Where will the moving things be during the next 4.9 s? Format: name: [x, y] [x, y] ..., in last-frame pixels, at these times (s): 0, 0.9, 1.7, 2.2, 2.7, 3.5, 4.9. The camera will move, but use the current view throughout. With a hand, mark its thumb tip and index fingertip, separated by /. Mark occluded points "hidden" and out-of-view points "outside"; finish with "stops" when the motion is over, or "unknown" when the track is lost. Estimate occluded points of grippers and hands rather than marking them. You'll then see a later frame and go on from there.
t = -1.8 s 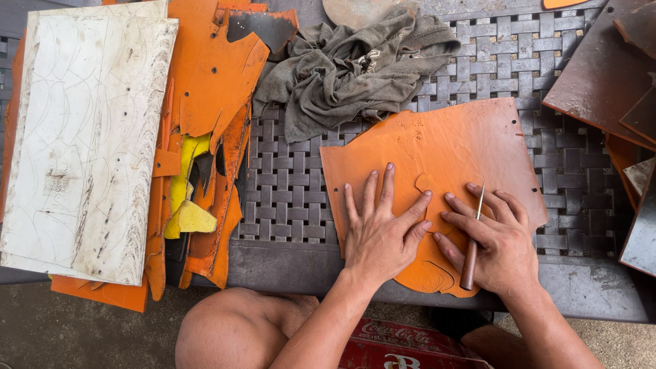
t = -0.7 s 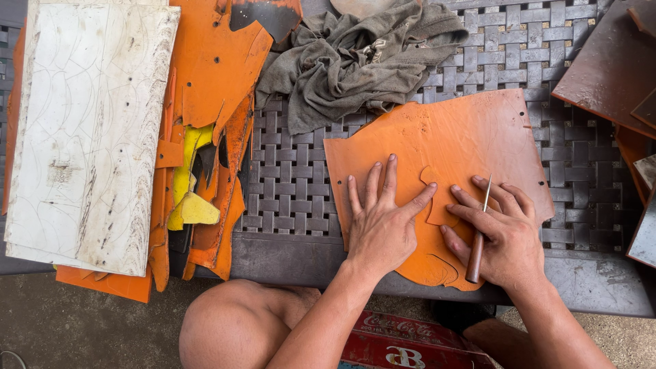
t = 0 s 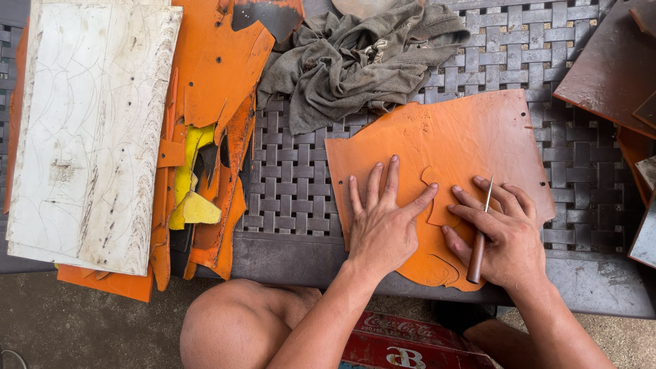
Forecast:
awl with brown wooden handle: [479, 242] [550, 172] [501, 153] [490, 243] [496, 270] [562, 278] [411, 195]
small curved orange template: [441, 200] [434, 184] [437, 184] [432, 189] hidden hidden hidden
left hand: [410, 214]/[436, 191] [424, 219]/[436, 192] [430, 224]/[436, 190] [427, 217]/[431, 197] [439, 190]/[438, 198] [452, 200]/[453, 205] [459, 219]/[473, 220]
right hand: [445, 231]/[451, 209] [514, 139]/[476, 153] [463, 141]/[448, 159] [470, 213]/[467, 225] [470, 240]/[459, 238] [523, 233]/[521, 236] [392, 195]/[410, 190]

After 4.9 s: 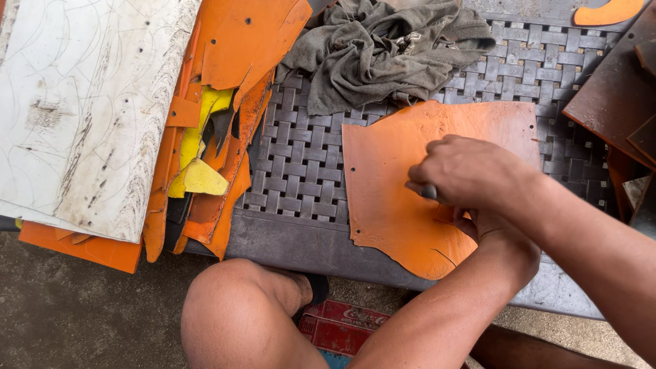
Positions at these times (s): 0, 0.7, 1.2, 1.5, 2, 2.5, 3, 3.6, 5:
awl with brown wooden handle: [429, 191] [439, 130] [483, 114] [562, 160] [509, 242] [549, 270] [492, 259] stops
small curved orange template: hidden [445, 202] [444, 199] [440, 191] [374, 215] [385, 220] [462, 219] [466, 213] [466, 213]
large orange sheet with traced outlines: [439, 182] [439, 182] [439, 182] [439, 182] [436, 196] stops
left hand: [466, 220]/[477, 223] [465, 216]/[458, 211] [455, 212]/[454, 203] [469, 240]/[457, 227] [379, 244]/[368, 207] [365, 242]/[378, 211] [452, 243]/[449, 208] [448, 232]/[453, 205] [446, 232]/[451, 206]
right hand: [412, 188]/[427, 186] [412, 144]/[434, 161] [451, 123]/[453, 136] [519, 136]/[518, 140] [496, 221]/[514, 220] [521, 245]/[524, 229] [455, 252]/[472, 218] [461, 247]/[472, 223] [464, 248]/[472, 221]

